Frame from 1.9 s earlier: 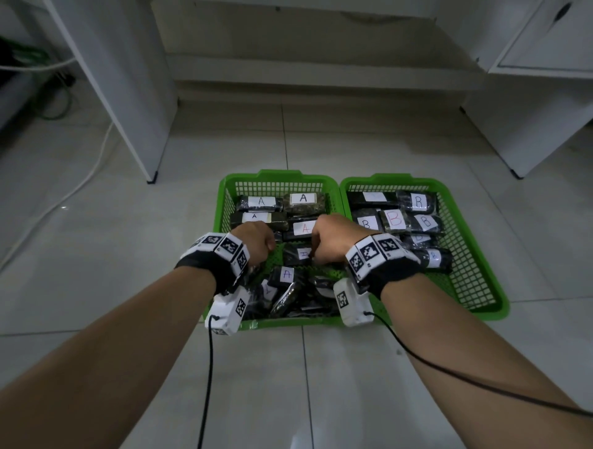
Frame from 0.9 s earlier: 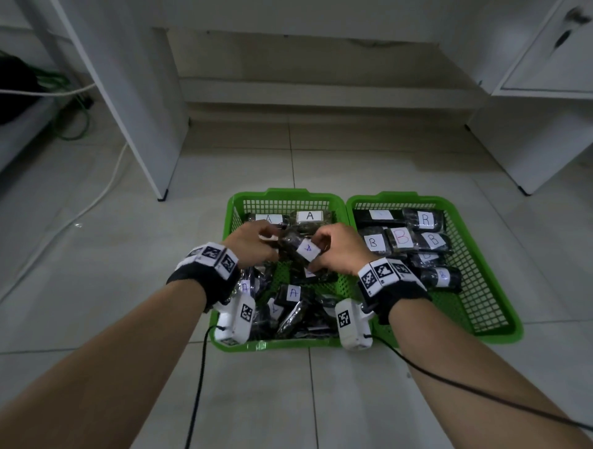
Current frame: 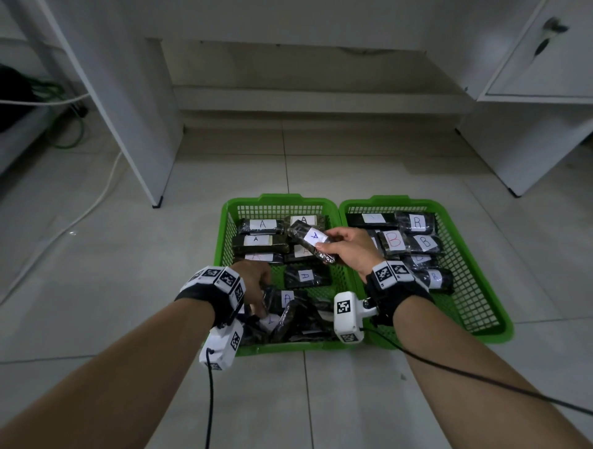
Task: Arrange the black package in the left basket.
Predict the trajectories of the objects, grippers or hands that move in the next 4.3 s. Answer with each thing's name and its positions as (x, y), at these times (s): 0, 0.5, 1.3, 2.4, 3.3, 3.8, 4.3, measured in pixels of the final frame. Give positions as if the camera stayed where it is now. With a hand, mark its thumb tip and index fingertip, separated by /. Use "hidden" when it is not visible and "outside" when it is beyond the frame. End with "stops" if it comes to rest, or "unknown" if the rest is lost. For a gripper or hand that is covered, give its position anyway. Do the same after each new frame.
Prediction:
slim black package with A label: (311, 240) (268, 256) (262, 270) hidden hidden hidden hidden
dark package with bold A label: hidden hidden hidden (313, 240) (302, 249) stops
left hand: (265, 314)/(267, 285) (236, 246)/(250, 246) (252, 273)/(246, 281) (295, 238)/(295, 242) (262, 276)/(268, 239) stops
right hand: (317, 250)/(322, 237) (284, 261)/(282, 251) (269, 290)/(280, 282) (320, 243)/(317, 222) (312, 257)/(302, 242) (317, 250)/(316, 242) (318, 262)/(315, 259)

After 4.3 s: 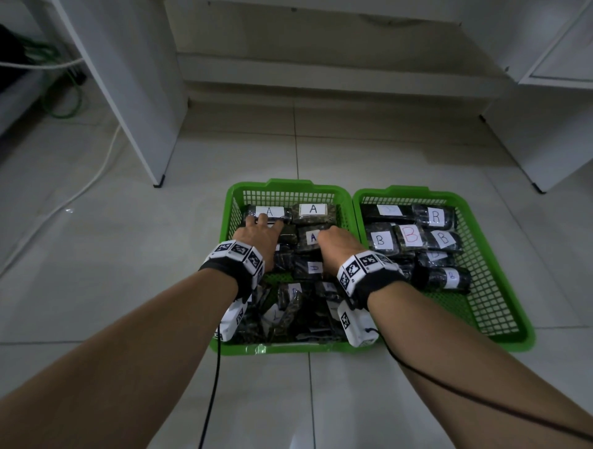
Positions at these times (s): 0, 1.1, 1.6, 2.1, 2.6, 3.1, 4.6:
long black package with wide A label: hidden hidden hidden (314, 266) (287, 241) (265, 241) hidden
black roll package with blue A label: (312, 268) (312, 268) (312, 268) hidden hidden hidden (306, 242)
left hand: (265, 269)/(275, 226) (294, 262)/(283, 258) (298, 303)/(279, 300) (319, 247)/(314, 262) (281, 237)/(281, 228) (230, 264)/(243, 224) (290, 238)/(292, 239)
right hand: (329, 255)/(325, 251) (333, 292)/(320, 284) (334, 317)/(347, 303) (325, 266)/(316, 254) (308, 264)/(297, 225) (287, 256)/(284, 233) (332, 246)/(324, 234)

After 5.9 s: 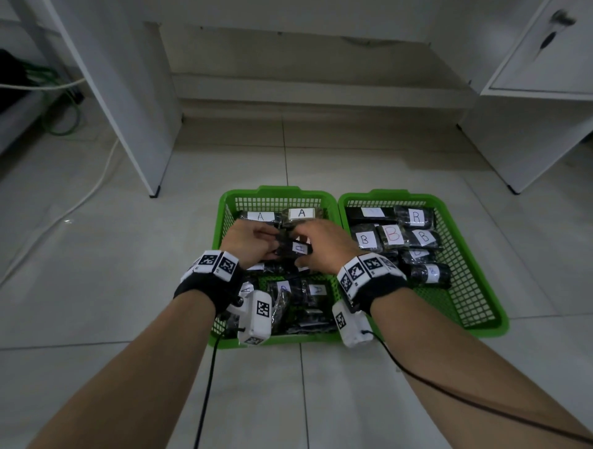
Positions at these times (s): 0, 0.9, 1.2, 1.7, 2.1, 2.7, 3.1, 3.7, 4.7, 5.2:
small black package with blue A label: (284, 288) (284, 288) (284, 288) (284, 288) (284, 288) (284, 288) (284, 248) (304, 237) (251, 217) (240, 215)
black roll package with blue A label: (296, 247) hidden hidden hidden hidden (306, 263) stops
left hand: (274, 247)/(279, 237) (257, 279)/(264, 250) (258, 279)/(265, 251) (259, 277)/(264, 254) (265, 256)/(266, 260) (269, 287)/(267, 282) (272, 241)/(275, 237) (276, 263)/(265, 251) (220, 230)/(228, 222) (224, 234)/(233, 227)
right hand: (296, 268)/(295, 247) (312, 265)/(307, 259) (313, 264)/(311, 260) (316, 267)/(300, 233) (302, 277)/(301, 269) (321, 291)/(318, 286) (286, 280)/(281, 237) (323, 241)/(316, 236) (255, 233)/(257, 220) (255, 229)/(253, 222)

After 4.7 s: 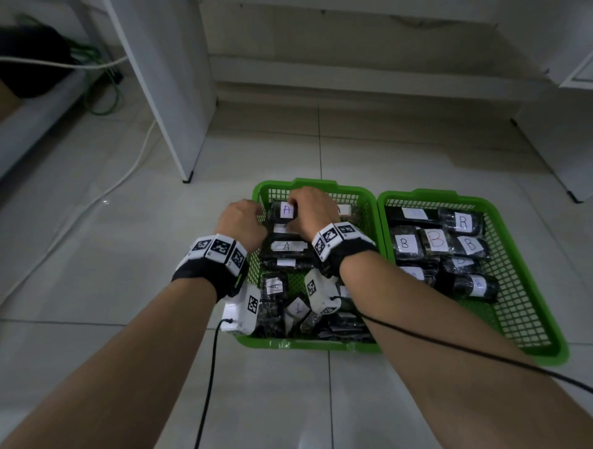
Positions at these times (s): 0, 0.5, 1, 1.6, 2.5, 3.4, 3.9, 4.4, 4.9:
small black package with A label: (273, 286) (273, 286) (273, 286) (267, 302) (282, 215) (310, 210) stops
small black package with A label: (297, 309) (297, 309) (297, 309) (297, 309) (305, 278) (336, 208) (334, 208) (330, 207) (329, 208)
left hand: (255, 223)/(262, 215) (258, 228)/(268, 220) (273, 284)/(287, 277) (270, 295)/(271, 286) (278, 220)/(272, 209) (305, 224)/(292, 211) (306, 219)/(294, 207) (308, 222)/(294, 207) (288, 278)/(296, 279)
right hand: (289, 228)/(291, 214) (289, 224)/(287, 216) (324, 289)/(322, 291) (327, 291)/(327, 291) (309, 275)/(311, 270) (340, 214)/(343, 197) (337, 221)/(338, 204) (336, 221)/(339, 212) (340, 293)/(326, 290)

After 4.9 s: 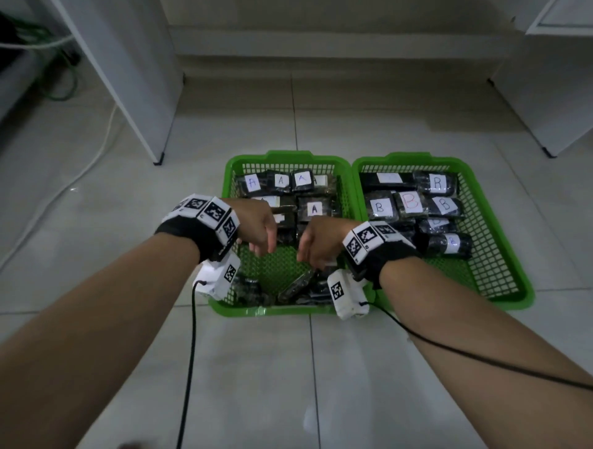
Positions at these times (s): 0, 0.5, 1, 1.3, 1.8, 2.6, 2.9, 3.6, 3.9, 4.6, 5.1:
glossy black package with white label: (250, 292) (257, 276) (273, 214) (268, 184) (259, 193) (262, 202) (261, 201) (259, 201) (257, 201) stops
flat dark package with white label: (296, 286) (297, 255) (317, 202) (313, 192) (315, 188) (317, 196) (298, 194) (279, 195) (284, 197) stops
package covered by large white A label: hidden (262, 282) (262, 282) (262, 282) (262, 282) (262, 282) (262, 282) (262, 282) (262, 282) (262, 296) (282, 237)
small black package with blue A label: hidden hidden (327, 264) (327, 264) (327, 264) (327, 264) (327, 264) hidden hidden (325, 270) (326, 208)
left hand: (263, 249)/(270, 250) (258, 263)/(246, 262) (270, 209)/(278, 210) (273, 204)/(242, 196) (261, 218)/(249, 190) (257, 217)/(259, 194) (253, 217)/(259, 187) (256, 219)/(261, 185) (265, 228)/(267, 216) (258, 298)/(255, 286) (279, 232)/(279, 232)
right hand: (316, 260)/(303, 259) (310, 249)/(309, 250) (323, 226)/(324, 186) (312, 215)/(318, 187) (320, 189)/(320, 171) (305, 189)/(314, 195) (285, 201)/(297, 193) (274, 209)/(279, 192) (292, 214)/(289, 214) (327, 269)/(327, 254) (327, 221)/(328, 209)

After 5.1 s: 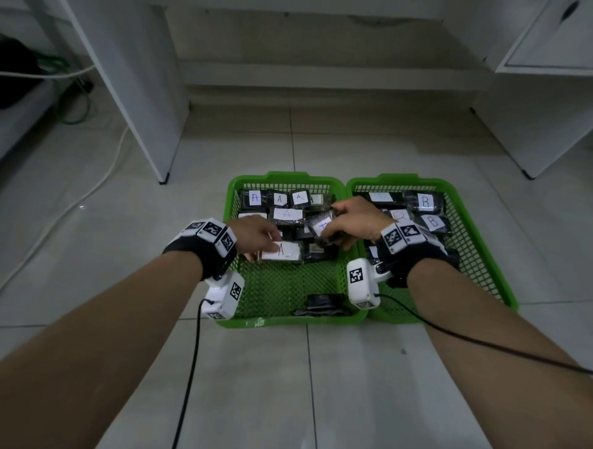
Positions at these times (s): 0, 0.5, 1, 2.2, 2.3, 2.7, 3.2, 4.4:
package covered by large white A label: (281, 251) (285, 213) (285, 203) (268, 235) (266, 234) (252, 231) (257, 231) hidden
small black package with blue A label: (322, 224) (327, 192) (318, 199) (321, 198) (321, 198) (321, 198) (321, 198) hidden
shiny black wrapped package: (322, 312) (322, 312) (322, 312) (322, 312) (322, 312) (322, 312) (322, 312) (289, 239)
shiny black wrapped package: (325, 301) (325, 301) (325, 301) (325, 301) (325, 301) (325, 301) (325, 301) (332, 208)
left hand: (278, 247)/(278, 247) (277, 208)/(284, 204) (275, 200)/(280, 195) (248, 225)/(252, 215) (249, 224)/(252, 214) (250, 223)/(253, 215) (311, 281)/(305, 279) (274, 239)/(278, 251)
right hand: (323, 235)/(324, 225) (339, 193)/(334, 183) (327, 201)/(320, 192) (274, 249)/(276, 232) (273, 248)/(275, 233) (274, 241)/(263, 241) (329, 286)/(327, 281) (342, 207)/(340, 208)

